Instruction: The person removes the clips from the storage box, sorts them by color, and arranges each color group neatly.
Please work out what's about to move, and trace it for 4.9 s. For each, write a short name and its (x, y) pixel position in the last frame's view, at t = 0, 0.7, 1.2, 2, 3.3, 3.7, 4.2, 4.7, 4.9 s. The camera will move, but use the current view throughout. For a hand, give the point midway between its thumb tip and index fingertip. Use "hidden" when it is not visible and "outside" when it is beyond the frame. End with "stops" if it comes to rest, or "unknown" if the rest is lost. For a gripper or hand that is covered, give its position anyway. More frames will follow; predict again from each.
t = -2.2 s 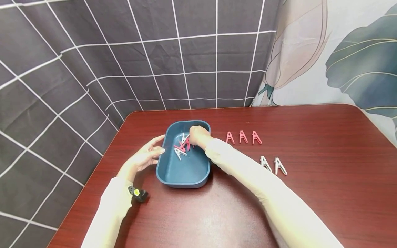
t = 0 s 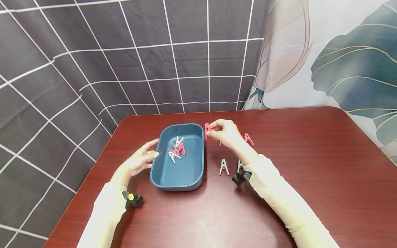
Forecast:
pink clip: (207, 130) (233, 124) (244, 125) (263, 130) (264, 140) stops
right hand: (210, 131) (237, 125) (248, 126) (266, 131) (268, 138) (269, 130) (257, 119) (238, 111) (231, 112)

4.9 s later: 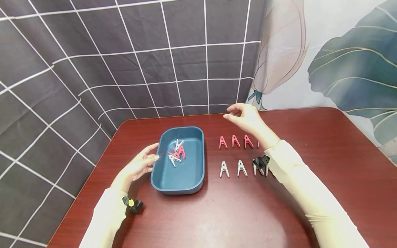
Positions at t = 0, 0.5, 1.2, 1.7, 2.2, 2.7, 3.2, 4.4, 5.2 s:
right hand: (229, 113) (208, 121) (188, 135) (185, 146) (184, 149) (183, 152) (183, 154) (182, 151) (178, 148)

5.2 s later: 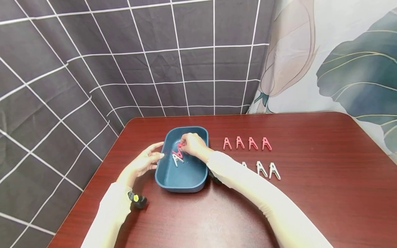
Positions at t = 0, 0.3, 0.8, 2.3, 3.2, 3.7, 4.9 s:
pink clip: (181, 146) (181, 144) (186, 142) (227, 148) (269, 158) (286, 163) (289, 148)
right hand: (183, 147) (184, 145) (189, 142) (231, 148) (272, 158) (289, 162) (290, 147)

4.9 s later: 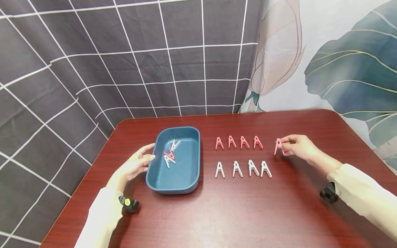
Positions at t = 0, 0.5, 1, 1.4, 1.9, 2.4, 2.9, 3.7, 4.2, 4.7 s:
pink clip: (279, 146) (273, 142) (269, 140) stops
right hand: (281, 145) (276, 140) (272, 140) (274, 139) (273, 134) (258, 125) (229, 126) (184, 137) (170, 142) (166, 155)

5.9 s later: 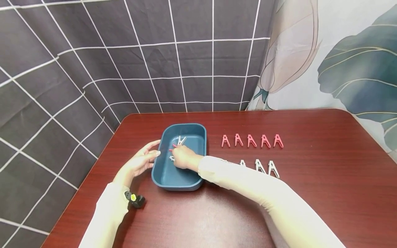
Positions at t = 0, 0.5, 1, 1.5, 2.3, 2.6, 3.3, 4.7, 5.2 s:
white clip: (172, 158) (175, 157) (178, 152) (183, 143) (212, 138) (224, 141) (257, 154) (286, 167) (288, 168)
right hand: (177, 161) (179, 158) (181, 155) (187, 145) (213, 137) (227, 140) (261, 153) (292, 168) (292, 163)

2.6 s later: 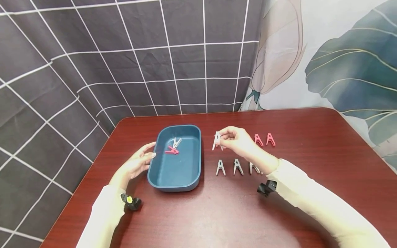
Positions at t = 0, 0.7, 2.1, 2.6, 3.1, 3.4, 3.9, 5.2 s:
white clip: (217, 141) (250, 152) (278, 164) stops
right hand: (220, 139) (254, 151) (283, 165) (283, 160) (268, 148) (257, 137) (226, 129) (178, 143)

